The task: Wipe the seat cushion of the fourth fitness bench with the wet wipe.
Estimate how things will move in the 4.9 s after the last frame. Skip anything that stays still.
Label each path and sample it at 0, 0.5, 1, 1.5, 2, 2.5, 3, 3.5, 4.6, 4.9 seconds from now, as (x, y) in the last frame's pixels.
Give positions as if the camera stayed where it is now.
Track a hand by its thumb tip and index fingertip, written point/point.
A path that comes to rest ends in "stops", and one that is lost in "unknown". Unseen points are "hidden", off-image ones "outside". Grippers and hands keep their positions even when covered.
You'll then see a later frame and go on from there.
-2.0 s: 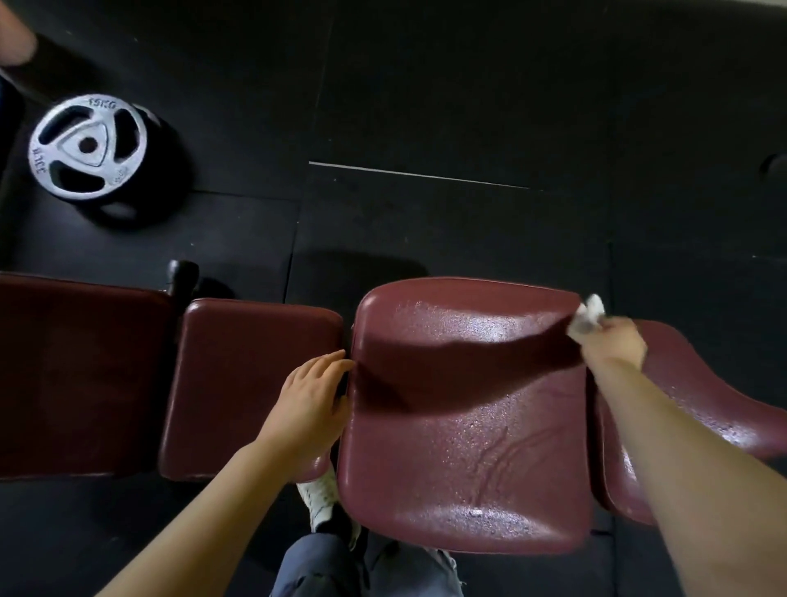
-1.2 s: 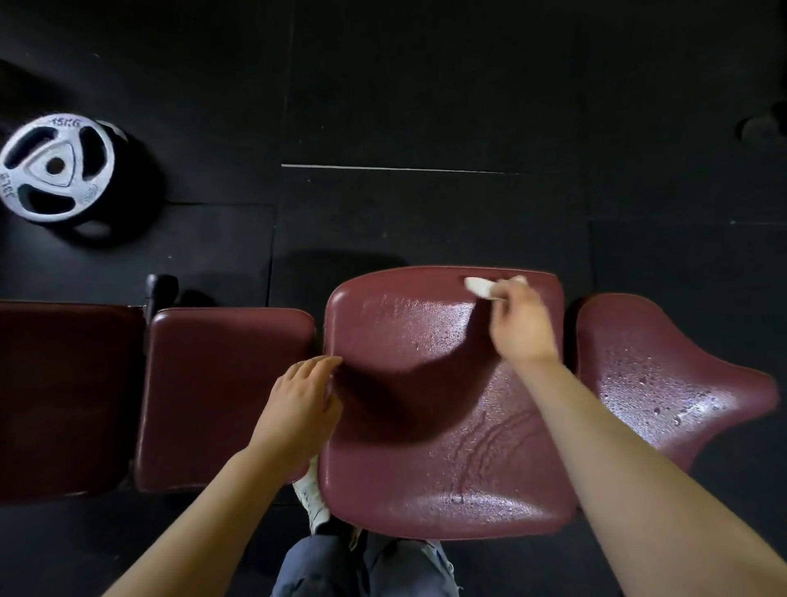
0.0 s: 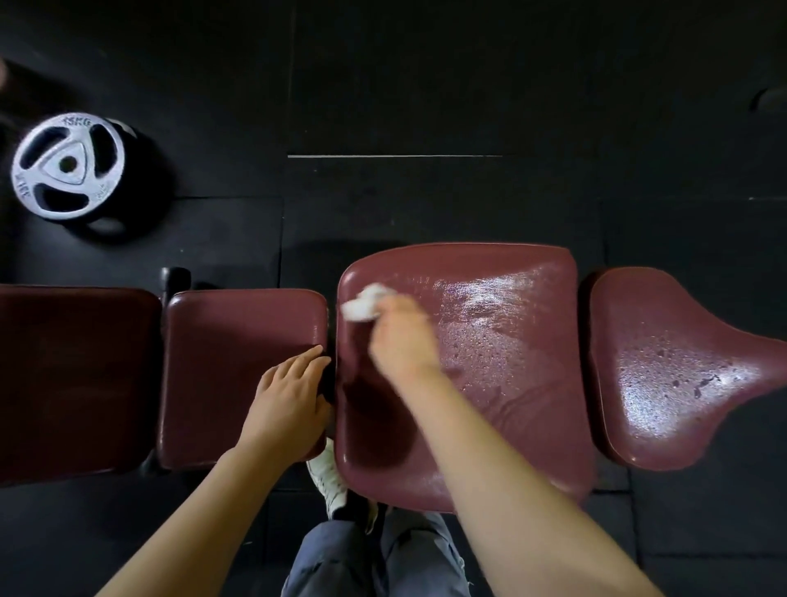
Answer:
white wet wipe: (364, 303) (562, 328) (523, 340) (347, 395) (445, 385) (578, 434) (455, 442) (356, 512) (390, 504) (351, 498)
left hand: (322, 394)/(328, 352) (318, 394)/(327, 353) (314, 392)/(326, 354) (312, 399)/(325, 361) (352, 477)/(340, 410) (317, 484)/(312, 424) (317, 491)/(314, 432) (322, 506)/(318, 445) (322, 490)/(317, 440) (309, 481)/(309, 433)
right hand: (390, 324)/(372, 302) (559, 353)/(554, 346) (536, 368)/(524, 353) (378, 414)/(360, 394) (452, 418)/(429, 386) (595, 465)/(581, 446) (482, 475)/(454, 444) (385, 531)/(369, 501) (385, 520)/(373, 517) (365, 505)/(361, 493)

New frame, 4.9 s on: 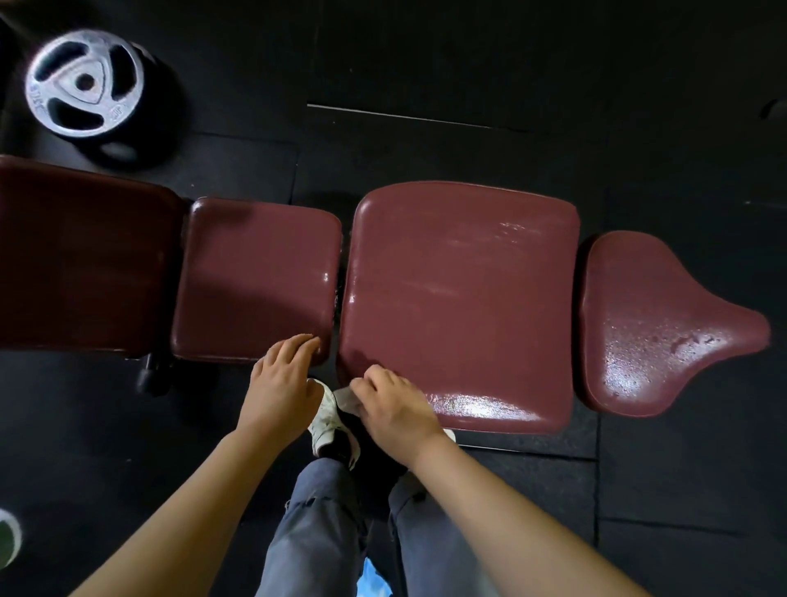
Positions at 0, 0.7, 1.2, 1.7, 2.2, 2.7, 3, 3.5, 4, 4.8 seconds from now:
white wet wipe: (348, 399) (358, 251) (366, 400) (390, 246) (418, 249) (427, 427) (439, 298) (439, 291) (454, 326) (505, 356)
left hand: (310, 381)/(314, 340) (293, 356)/(297, 316) (314, 346)/(308, 303) (317, 345)/(313, 305) (338, 340)/(343, 298) (370, 347)/(364, 300) (364, 335)/(363, 293) (371, 340)/(366, 299) (375, 332)/(371, 287) (423, 336)/(415, 294)
right hand: (361, 406)/(358, 395) (373, 260)/(365, 258) (392, 387)/(383, 388) (419, 246)/(411, 243) (426, 242)/(419, 240) (468, 409)/(453, 413) (448, 284)/(450, 289) (448, 285)/(451, 282) (462, 328)/(458, 332) (509, 361)/(503, 351)

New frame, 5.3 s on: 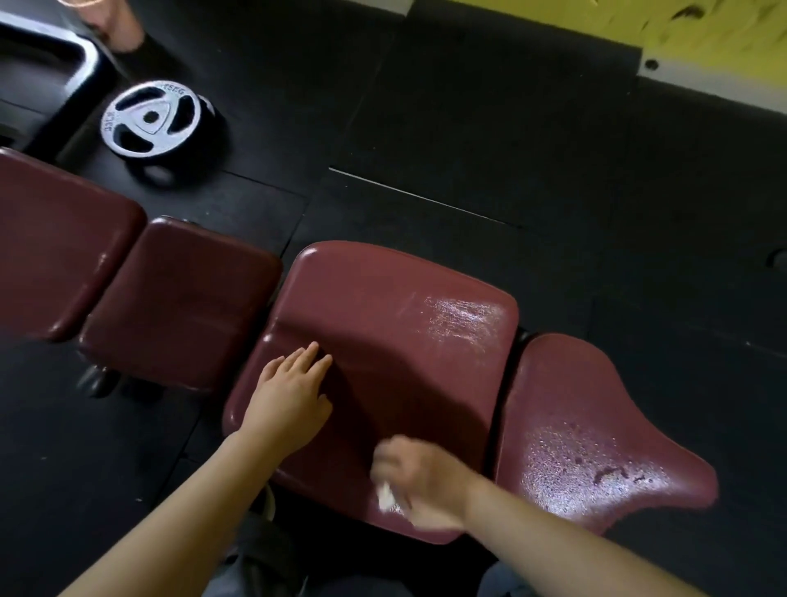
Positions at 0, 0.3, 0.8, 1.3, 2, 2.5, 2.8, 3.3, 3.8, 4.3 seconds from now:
white wet wipe: (389, 497) (434, 388) (420, 529) (453, 402) (489, 341) (484, 386) (500, 311) (463, 471) (527, 478) (516, 365)
left hand: (327, 388)/(329, 343) (327, 393)/(329, 344) (342, 401)/(351, 359) (350, 406)/(354, 367) (364, 410)/(351, 362) (359, 415)/(352, 362) (358, 415)/(353, 361) (358, 410)/(360, 362) (462, 435)/(472, 384) (480, 424)/(485, 366)
right hand: (399, 487)/(387, 484) (436, 383)/(430, 382) (428, 537)/(413, 527) (470, 399)/(458, 404) (492, 355)/(485, 350) (490, 403)/(480, 398) (508, 312)/(502, 308) (468, 469)/(467, 468) (530, 474)/(529, 466) (533, 368)/(521, 357)

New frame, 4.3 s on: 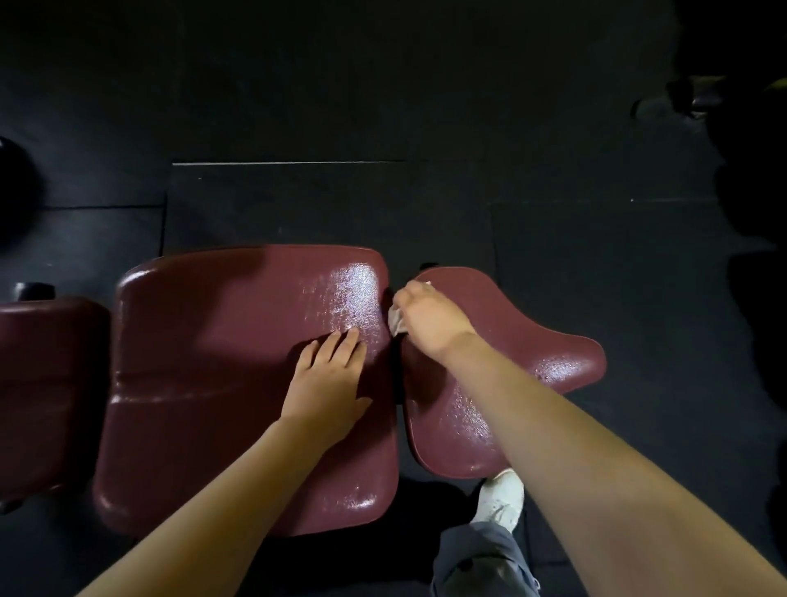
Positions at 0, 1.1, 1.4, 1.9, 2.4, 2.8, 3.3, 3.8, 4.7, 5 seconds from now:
white wet wipe: (397, 316) (399, 347) (527, 319) (462, 348) (470, 362) (561, 356) (411, 439) (486, 438) (425, 449) (407, 287)
left hand: (374, 391)/(363, 331) (370, 380)/(361, 331) (369, 375)/(361, 332) (368, 379)/(361, 334) (370, 381)/(362, 336) (367, 382)/(361, 338) (365, 384)/(361, 339) (370, 396)/(362, 346) (376, 419)/(381, 374) (375, 417)/(383, 368)
right hand: (413, 313)/(400, 306) (398, 365)/(401, 361) (537, 328)/(542, 330) (478, 366)/(472, 355) (467, 382)/(461, 378) (581, 384)/(581, 379) (422, 471)/(414, 455) (468, 480)/(460, 470) (439, 472)/(429, 468) (429, 289)/(413, 284)

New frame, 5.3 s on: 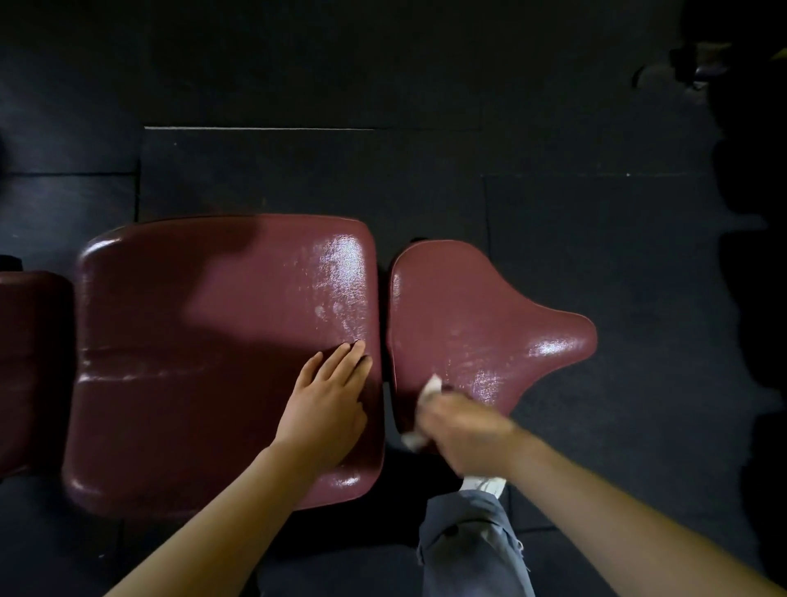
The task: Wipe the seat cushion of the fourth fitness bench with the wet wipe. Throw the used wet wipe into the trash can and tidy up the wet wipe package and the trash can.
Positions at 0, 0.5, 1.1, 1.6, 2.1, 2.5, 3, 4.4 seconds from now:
white wet wipe: (424, 406) (437, 291) (442, 271) (480, 349) (506, 369) (569, 320) (522, 396) outside
left hand: (356, 410)/(364, 361) (357, 405)/(366, 355) (353, 408)/(364, 356) (351, 403)/(365, 357) (353, 404)/(362, 364) (357, 401)/(368, 353) (382, 437)/(394, 390) unknown
right hand: (445, 433)/(423, 420) (454, 297)/(448, 283) (468, 268)/(464, 251) (510, 353)/(511, 341) (533, 384)/(534, 362) (610, 331)/(608, 325) (585, 426)/(578, 422) unknown

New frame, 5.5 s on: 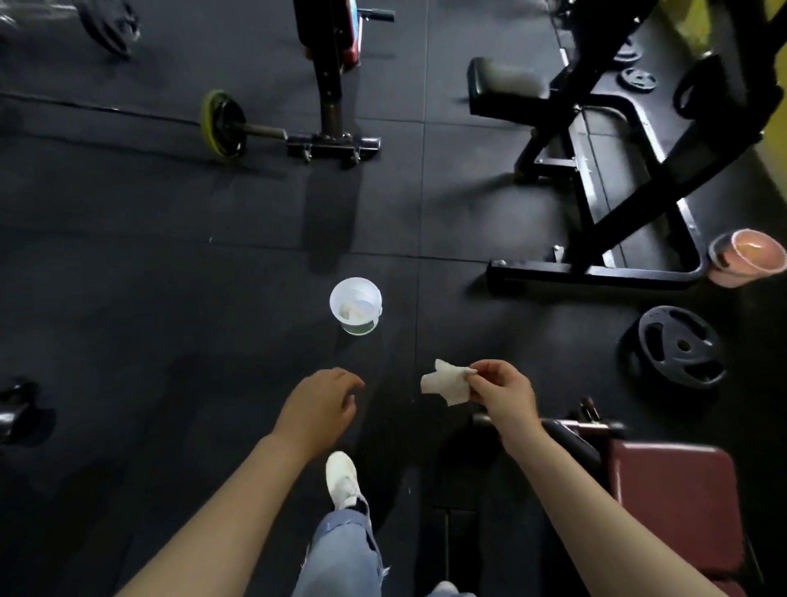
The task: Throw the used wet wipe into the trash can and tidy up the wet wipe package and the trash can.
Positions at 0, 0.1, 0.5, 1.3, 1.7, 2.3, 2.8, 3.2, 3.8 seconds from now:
white wet wipe: (448, 382) (435, 354) (380, 283) (337, 269) (337, 269) (337, 269) (348, 284) (355, 284) (385, 348)
small white plastic trash can: (357, 305) (357, 305) (357, 305) (357, 305) (357, 305) (357, 305) (356, 303) (364, 308) (406, 368)
left hand: (348, 396)/(360, 382) (314, 353)/(322, 342) (257, 264)/(259, 256) (270, 223)/(275, 220) (279, 229)/(287, 224) (322, 285)/(321, 279) (331, 297)/(333, 291) (338, 297)/(343, 287) (383, 341)/(395, 334)
right hand: (469, 375)/(471, 368) (446, 338)/(448, 333) (375, 254)/(373, 246) (362, 247)/(369, 245) (352, 264)/(361, 266) (360, 309)/(372, 313) (365, 316)/(369, 314) (370, 323)/(376, 323) (394, 399)/(405, 413)

